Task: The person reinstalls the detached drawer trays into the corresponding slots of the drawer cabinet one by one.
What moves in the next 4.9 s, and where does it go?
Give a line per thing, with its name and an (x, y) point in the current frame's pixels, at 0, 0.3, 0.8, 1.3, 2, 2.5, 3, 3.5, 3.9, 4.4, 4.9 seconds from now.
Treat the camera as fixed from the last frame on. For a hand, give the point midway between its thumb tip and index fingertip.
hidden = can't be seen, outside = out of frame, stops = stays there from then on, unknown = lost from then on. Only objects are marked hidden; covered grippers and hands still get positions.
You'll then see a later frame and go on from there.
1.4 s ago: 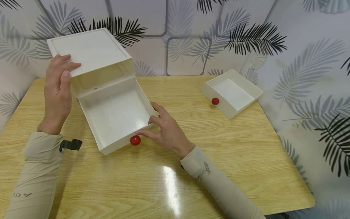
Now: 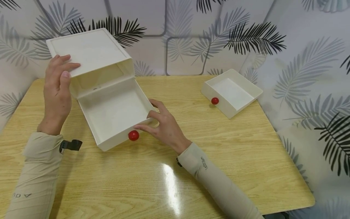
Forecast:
white drawer tray with red knob: (116, 114) (116, 113) (116, 113) (114, 111) (114, 110) (114, 110) (113, 110) stops
right hand: (147, 126) (147, 125) (146, 124) (143, 121) (143, 119) (144, 119) (143, 117) (142, 112) (143, 106) stops

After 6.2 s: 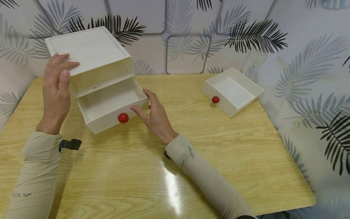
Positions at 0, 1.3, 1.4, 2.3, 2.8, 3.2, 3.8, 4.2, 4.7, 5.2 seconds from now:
white drawer tray with red knob: (112, 105) (111, 104) (111, 103) (110, 102) (110, 102) (109, 101) stops
right hand: (141, 100) (139, 97) (139, 96) (138, 93) stops

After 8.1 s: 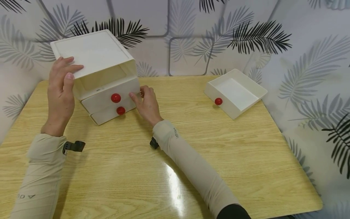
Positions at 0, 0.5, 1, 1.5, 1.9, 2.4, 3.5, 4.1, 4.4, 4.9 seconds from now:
right hand: (139, 94) (138, 94) (139, 94) (139, 94) (142, 97) (153, 100) (174, 100) (192, 96) (200, 95) (215, 96)

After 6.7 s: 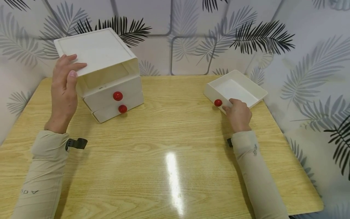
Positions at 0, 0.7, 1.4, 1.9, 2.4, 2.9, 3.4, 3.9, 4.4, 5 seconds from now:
white drawer tray with red knob: (235, 93) (227, 92) (214, 90) (204, 91) (201, 91) (198, 90) (194, 90) (188, 88) (186, 88) (183, 88)
right hand: (222, 105) (219, 104) (211, 106) (206, 108) (203, 110) (201, 109) (199, 110) (195, 110) (193, 111) (192, 113)

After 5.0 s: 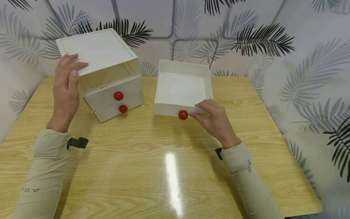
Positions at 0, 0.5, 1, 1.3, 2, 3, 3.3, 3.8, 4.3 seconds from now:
white drawer tray with red knob: (183, 89) (182, 89) (180, 88) (176, 89) (171, 91) (169, 97) (166, 99) (159, 100) (152, 101)
right hand: (192, 113) (192, 113) (191, 115) (190, 116) (186, 117) (187, 122) (185, 124) (179, 125) (174, 127)

